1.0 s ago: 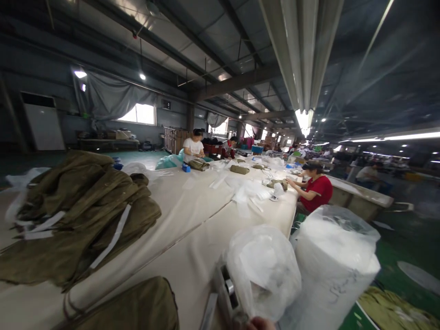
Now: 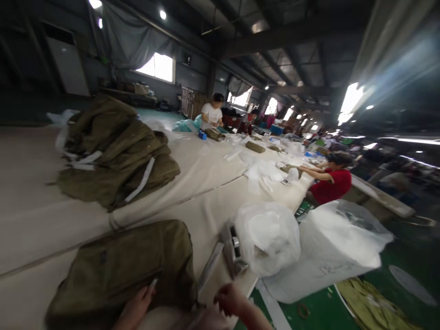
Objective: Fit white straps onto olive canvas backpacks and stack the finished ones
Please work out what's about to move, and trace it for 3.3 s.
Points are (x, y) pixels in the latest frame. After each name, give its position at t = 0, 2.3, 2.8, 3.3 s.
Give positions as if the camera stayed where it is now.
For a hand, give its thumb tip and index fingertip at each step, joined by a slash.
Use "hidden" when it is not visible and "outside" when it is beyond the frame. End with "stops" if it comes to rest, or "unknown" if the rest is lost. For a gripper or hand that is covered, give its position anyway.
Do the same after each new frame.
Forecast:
left hand: (152, 288)/(156, 294) (148, 294)/(152, 296) (140, 312)/(151, 291) (143, 302)/(145, 303)

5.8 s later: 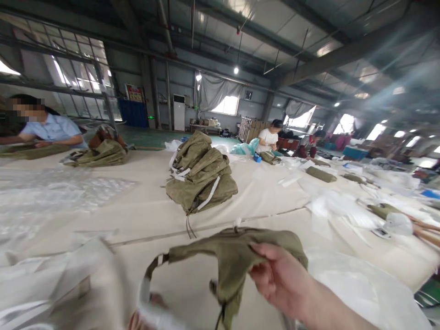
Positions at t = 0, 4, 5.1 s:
olive canvas bag: (247, 257) (207, 275) (207, 275)
right hand: (252, 248)/(250, 254) outside outside

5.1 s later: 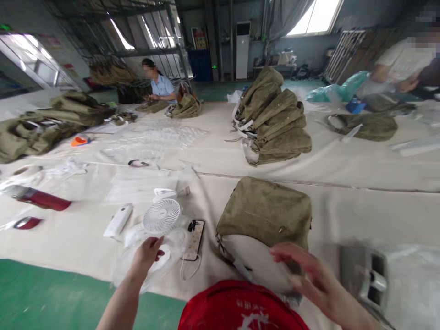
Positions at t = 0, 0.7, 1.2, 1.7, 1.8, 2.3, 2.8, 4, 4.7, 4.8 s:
small white wrapping strip: hidden hidden hidden hidden hidden hidden (252, 231) (260, 232) (270, 227) (271, 227)

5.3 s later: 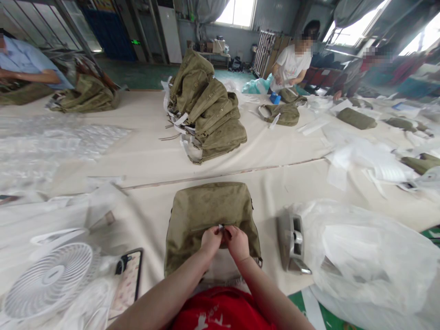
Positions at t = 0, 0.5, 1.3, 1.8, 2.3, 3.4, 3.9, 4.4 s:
left hand: (223, 233)/(226, 234) (223, 228)/(225, 232) (218, 231)/(221, 229) (219, 228)/(221, 230) (213, 236)/(221, 227) (217, 229)/(216, 230) stops

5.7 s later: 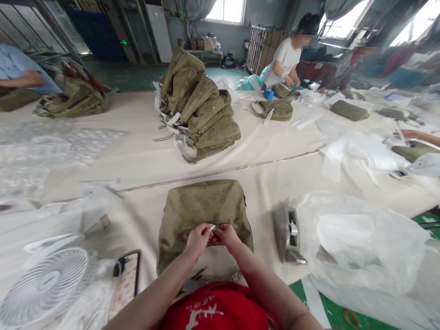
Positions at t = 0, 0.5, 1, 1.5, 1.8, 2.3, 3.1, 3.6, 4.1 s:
small white wrapping strip: (212, 228) (211, 229) (212, 227) (216, 226) (215, 227) (213, 230) (215, 230) (226, 227) (227, 225)
left hand: (212, 228)/(215, 229) (209, 231)/(213, 228) (212, 228)/(212, 230) (210, 231)/(213, 226) (208, 233)/(211, 229) (214, 232)/(212, 236) (207, 228)/(209, 226) (222, 221)/(222, 223) (224, 218)/(224, 220)
right hand: (210, 228)/(212, 236) (215, 229)/(216, 233) (213, 227)/(210, 228) (218, 221)/(216, 233) (213, 224)/(215, 232) (214, 228)/(215, 238) (213, 229)/(214, 237) (222, 230)/(224, 229) (223, 222)/(225, 226)

